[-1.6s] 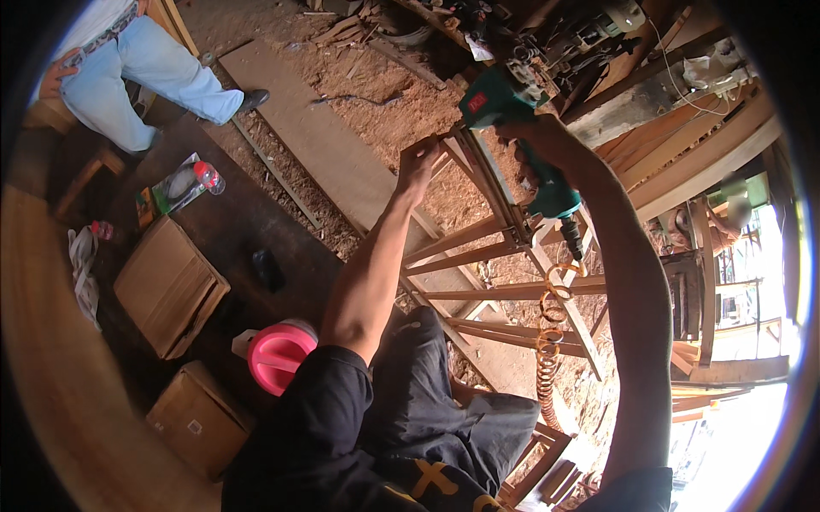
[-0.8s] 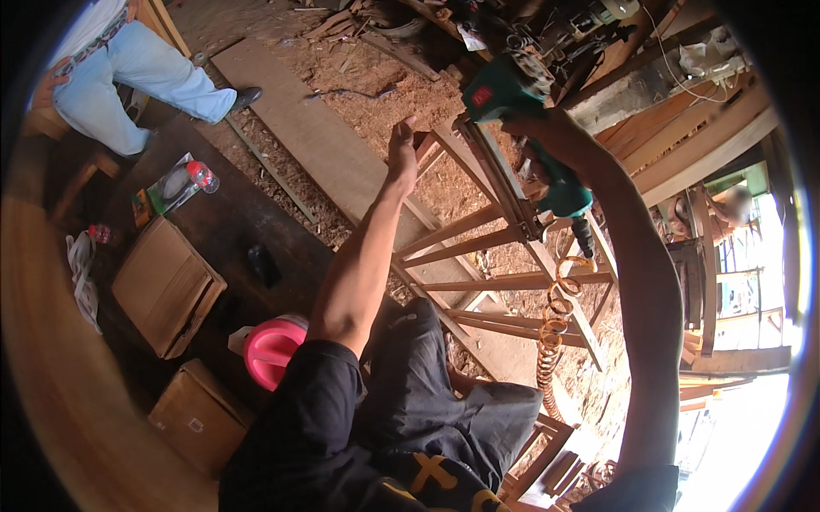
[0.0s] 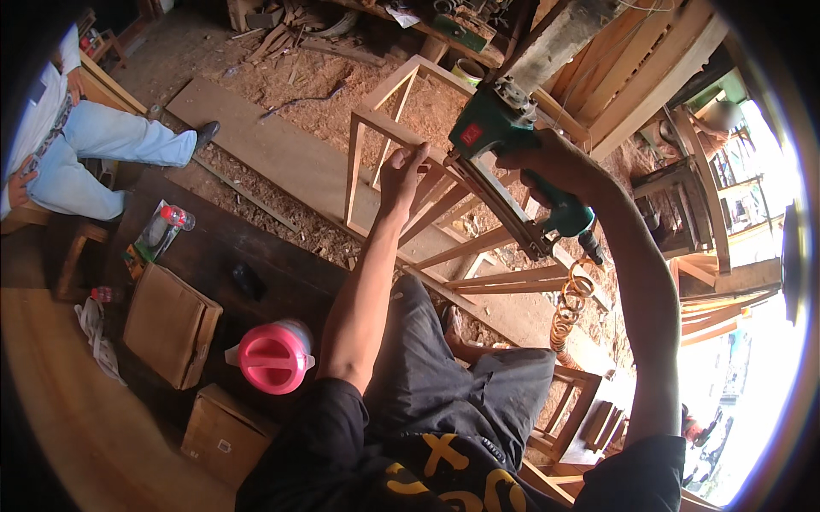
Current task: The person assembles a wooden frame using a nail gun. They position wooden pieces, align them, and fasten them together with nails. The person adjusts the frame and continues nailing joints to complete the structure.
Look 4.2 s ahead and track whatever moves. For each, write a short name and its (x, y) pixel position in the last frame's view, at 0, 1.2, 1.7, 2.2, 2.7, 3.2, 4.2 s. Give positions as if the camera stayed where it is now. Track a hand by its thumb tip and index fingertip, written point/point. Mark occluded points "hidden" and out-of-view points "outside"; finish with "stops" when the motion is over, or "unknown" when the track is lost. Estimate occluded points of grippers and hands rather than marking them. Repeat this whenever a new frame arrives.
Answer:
green pneumatic nail gun: (510, 164) (567, 407) (562, 417) (563, 421) (562, 421) (560, 422) (565, 418)
wooden frame with curved rails: (455, 205) (473, 197) (466, 193) (464, 188) (467, 191) (534, 228) (486, 203)
left hand: (427, 143)/(428, 155) (389, 130)/(386, 137) (378, 124)/(363, 128) (371, 119)/(359, 125) (374, 121)/(362, 129) (533, 240)/(535, 226) (552, 263)/(546, 234)
right hand: (502, 161)/(512, 158) (553, 410)/(553, 409) (547, 424)/(550, 421) (548, 429)/(554, 424) (544, 431)/(553, 425) (543, 427)/(546, 424) (550, 423)/(557, 421)

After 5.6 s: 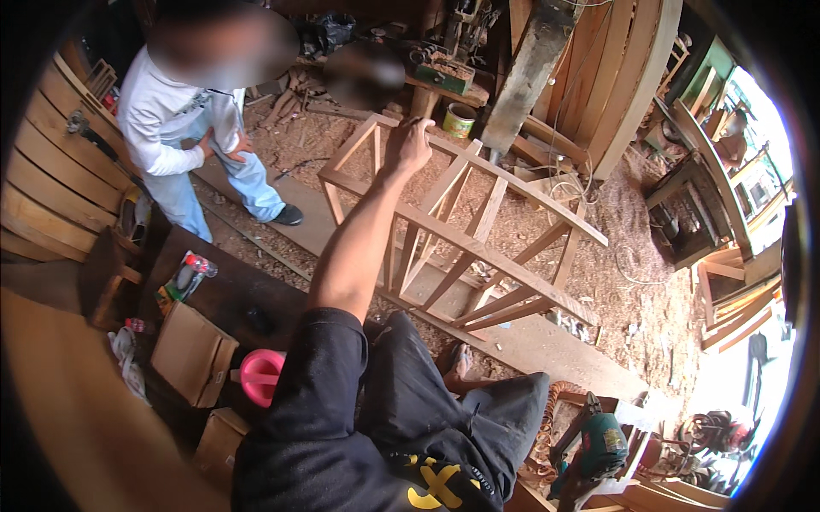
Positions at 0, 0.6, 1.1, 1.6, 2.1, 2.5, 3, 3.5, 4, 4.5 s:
green pneumatic nail gun: (593, 448) (607, 207) (506, 136) (505, 139) (505, 136) (503, 136) (581, 157) (631, 227) (615, 226) (616, 225)
wooden frame with curved rails: (455, 230) (453, 225) (448, 221) (448, 224) (448, 221) (449, 220) (461, 221) (478, 228) stops
left hand: (424, 131)/(430, 122) (423, 147)/(437, 138) (423, 153)/(436, 136) (423, 154)/(435, 137) (423, 154)/(436, 137) (422, 155)/(435, 138) (420, 153)/(433, 138) (540, 195)/(546, 188) (535, 214)/(551, 200) (535, 213)/(551, 200)
right hand: (578, 418)/(587, 415) (603, 213)/(609, 209) (499, 132)/(505, 138) (498, 135)/(506, 141) (497, 131)/(504, 138) (494, 132)/(502, 139) (576, 155)/(582, 160) (625, 225)/(626, 232) (609, 225)/(610, 228) (608, 225)/(613, 231)

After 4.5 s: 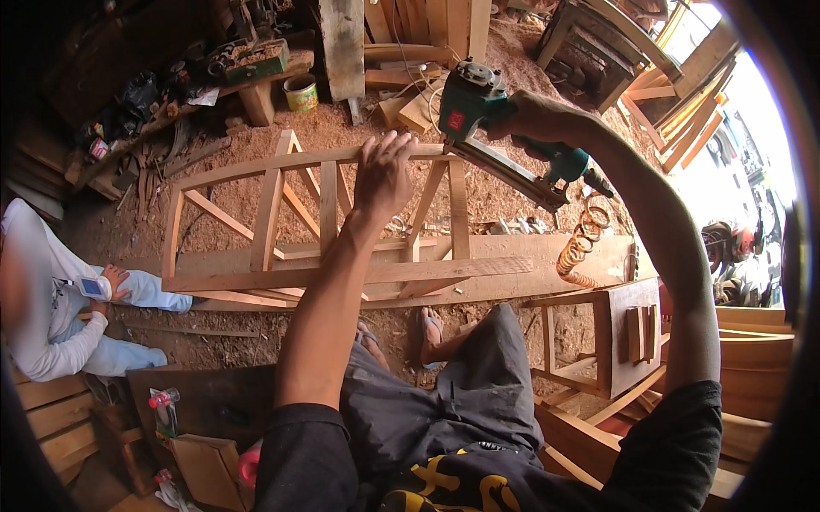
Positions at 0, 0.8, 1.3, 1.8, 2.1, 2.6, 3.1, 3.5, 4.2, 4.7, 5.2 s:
green pneumatic nail gun: (502, 131) (498, 127) (576, 173) (595, 358) (600, 339) (447, 168) (188, 135) (182, 148) (183, 145) (183, 138) (187, 144)
wooden frame with curved rails: (336, 228) (335, 229) (336, 223) (335, 227) (324, 238) (309, 241) (296, 247) (293, 248) (300, 243) (302, 239) (306, 239)
left hand: (397, 165)/(410, 138) (394, 167)/(410, 139) (406, 165)/(413, 137) (430, 158)/(434, 150) (423, 166)/(411, 142) (241, 230)/(248, 238) stops
right hand: (491, 137)/(503, 139) (491, 135)/(499, 135) (571, 189)/(576, 184) (589, 352)/(593, 348) (597, 338)/(598, 336) (453, 175)/(469, 163) (169, 140)/(182, 135) (167, 152)/(179, 148) (169, 150)/(182, 146) (167, 144)/(181, 137) (174, 149)/(187, 145)

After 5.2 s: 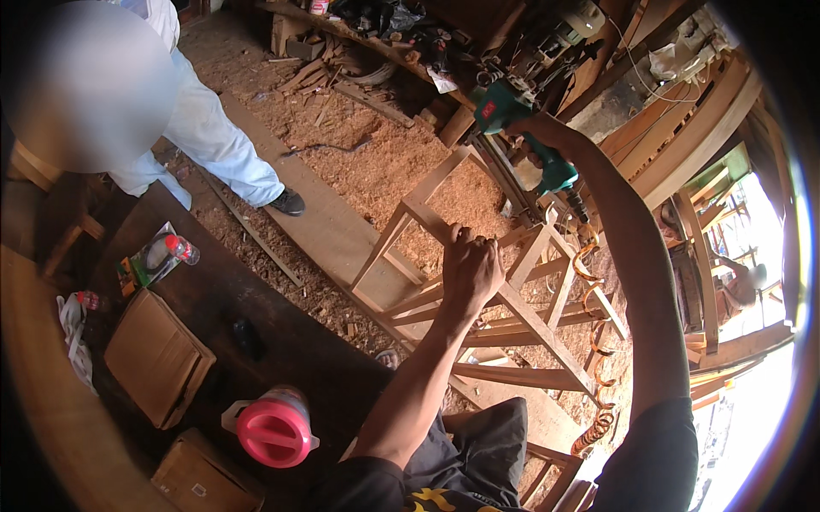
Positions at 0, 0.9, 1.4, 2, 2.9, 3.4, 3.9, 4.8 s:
green pneumatic nail gun: (516, 141) (610, 481) (520, 492) (517, 468) (511, 470) (512, 467) (514, 468) (521, 468)
left hand: (500, 246)/(490, 256) (471, 242)/(454, 247) (436, 452)/(436, 445) (451, 436)/(449, 429) (491, 224)/(474, 204) (502, 235)/(486, 232) (497, 229)/(487, 217) (459, 433)/(460, 424)
right hand: (508, 130)/(510, 139) (605, 475)/(602, 479) (518, 492)/(523, 490) (503, 483)/(526, 471) (496, 486)/(521, 469) (498, 487)/(524, 468) (500, 487)/(525, 469) (512, 485)/(536, 469)

